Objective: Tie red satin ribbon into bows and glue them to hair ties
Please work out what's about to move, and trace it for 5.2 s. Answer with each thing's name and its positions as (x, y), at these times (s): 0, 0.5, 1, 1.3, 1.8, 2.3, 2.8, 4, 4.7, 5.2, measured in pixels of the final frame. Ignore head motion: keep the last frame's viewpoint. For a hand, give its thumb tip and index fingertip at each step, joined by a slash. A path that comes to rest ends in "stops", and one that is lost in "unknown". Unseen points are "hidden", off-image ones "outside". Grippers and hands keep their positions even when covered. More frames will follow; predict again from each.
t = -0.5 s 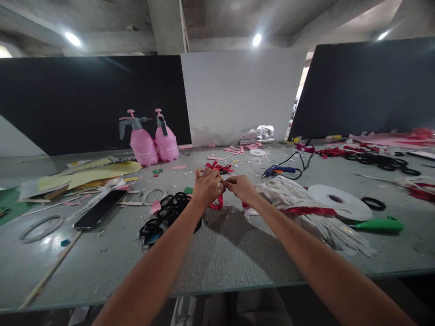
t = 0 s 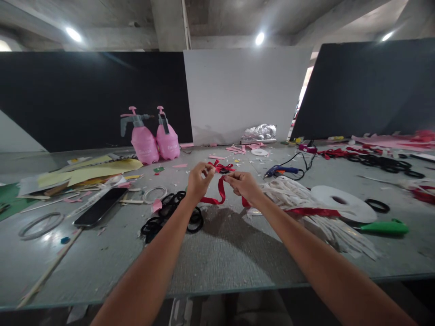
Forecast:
left hand: (213, 170)/(213, 173) (223, 178)/(223, 176) (223, 177)/(223, 177) (222, 177)/(223, 176) (222, 177)/(223, 177) (209, 173)/(210, 172) (222, 173)/(225, 180) (225, 177)/(224, 177) stops
right hand: (225, 178)/(225, 180) (227, 173)/(229, 177) (227, 174)/(227, 178) (227, 174)/(227, 178) (228, 175)/(225, 180) (228, 175)/(229, 179) (231, 174)/(234, 180) (230, 177)/(226, 177) (233, 180)/(228, 179) (235, 176)/(231, 176)

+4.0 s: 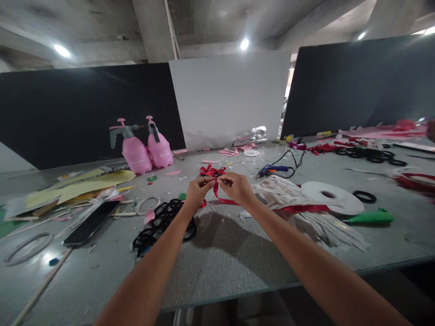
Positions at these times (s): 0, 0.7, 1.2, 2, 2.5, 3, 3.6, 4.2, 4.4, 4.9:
red satin ribbon strip: (216, 190) (215, 193) (216, 189) (216, 192) (215, 189) (217, 192) (216, 193) (213, 197) stops
right hand: (220, 181)/(216, 182) (223, 184)/(219, 184) (225, 180)/(221, 180) (227, 181)/(225, 180) (224, 179)/(221, 177) (221, 186)/(219, 187) (222, 184)/(219, 184) (217, 185)/(218, 188) (217, 182)/(217, 187) (215, 187)/(214, 189)

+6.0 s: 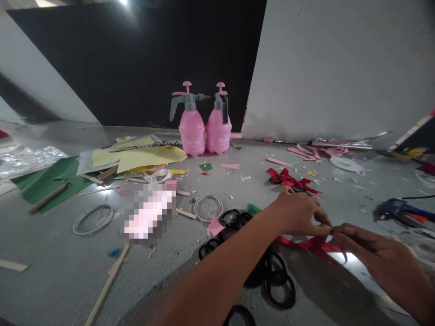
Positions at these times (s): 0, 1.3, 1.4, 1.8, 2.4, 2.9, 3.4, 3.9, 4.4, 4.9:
red satin ribbon strip: (316, 246) (332, 262) (335, 265) (340, 267) (343, 268) (343, 265) (342, 261) (364, 248) (356, 246) (351, 246)
left hand: (334, 233)/(329, 230) (338, 248)/(333, 245) (334, 249)/(332, 247) (335, 250)/(330, 244) (348, 250)/(332, 246) (343, 240)/(335, 234) (334, 233)/(334, 231) (364, 243)/(349, 247) (356, 242)/(342, 241) (348, 239)/(337, 240)
right hand: (335, 237)/(331, 236) (340, 249)/(329, 247) (339, 250)/(330, 251) (335, 250)/(324, 248) (346, 256)/(326, 246) (353, 245)/(331, 237) (346, 236)/(334, 240) (390, 248)/(372, 245) (377, 256)/(362, 252) (371, 256)/(351, 248)

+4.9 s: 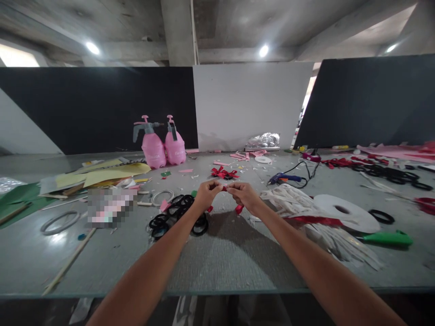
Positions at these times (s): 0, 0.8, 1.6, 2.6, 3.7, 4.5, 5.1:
red satin ribbon strip: (225, 189) (224, 190) (218, 192) (217, 194) (220, 203) (215, 203) (223, 203)
left hand: (223, 186)/(223, 190) (224, 188)/(222, 192) (106, 203)/(105, 195) (110, 193)/(108, 191) (217, 191)/(218, 192) (216, 191)/(215, 193) (223, 192)/(222, 193)

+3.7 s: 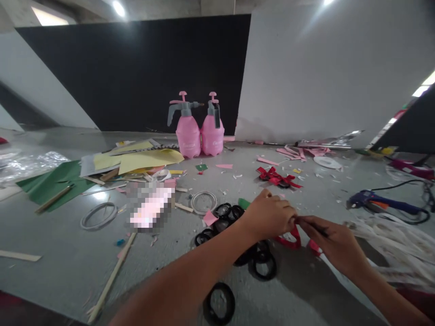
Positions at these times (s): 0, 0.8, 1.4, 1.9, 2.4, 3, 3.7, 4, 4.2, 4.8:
red satin ribbon strip: (295, 235) (294, 239) (303, 238) (308, 231) (310, 237) (308, 245) (305, 240) (305, 243) (304, 244) (303, 237)
left hand: (295, 220)/(293, 218) (296, 221)/(289, 220) (307, 223)/(300, 222) (299, 214)/(298, 214) (313, 226)/(310, 223) (305, 229)/(300, 225) (305, 227)/(301, 225) (301, 227)/(297, 225) (301, 228)/(296, 226) (301, 223)/(298, 221)

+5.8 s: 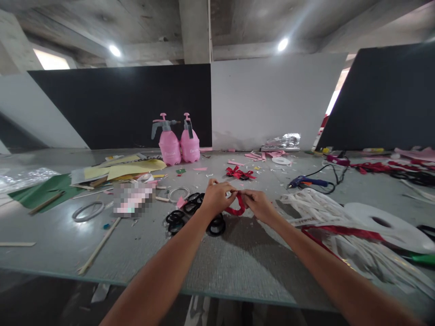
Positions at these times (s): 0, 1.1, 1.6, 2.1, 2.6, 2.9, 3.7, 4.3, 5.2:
red satin ribbon strip: (241, 201) (236, 199) (241, 190) (240, 197) (240, 197) (241, 198) (241, 199) (235, 195) (233, 199)
left hand: (237, 192)/(239, 192) (239, 188)/(241, 192) (240, 190)/(237, 191) (241, 191)/(240, 192) (241, 194)/(241, 193) (242, 195)/(243, 195) (244, 195)/(244, 195) (227, 187)/(227, 183) (141, 181)/(139, 181)
right hand: (242, 195)/(237, 201) (244, 190)/(241, 193) (247, 189)/(244, 186) (244, 191)/(240, 192) (245, 192)/(242, 194) (246, 196)/(245, 196) (247, 194)/(245, 195) (241, 194)/(246, 202) (239, 197)/(243, 206)

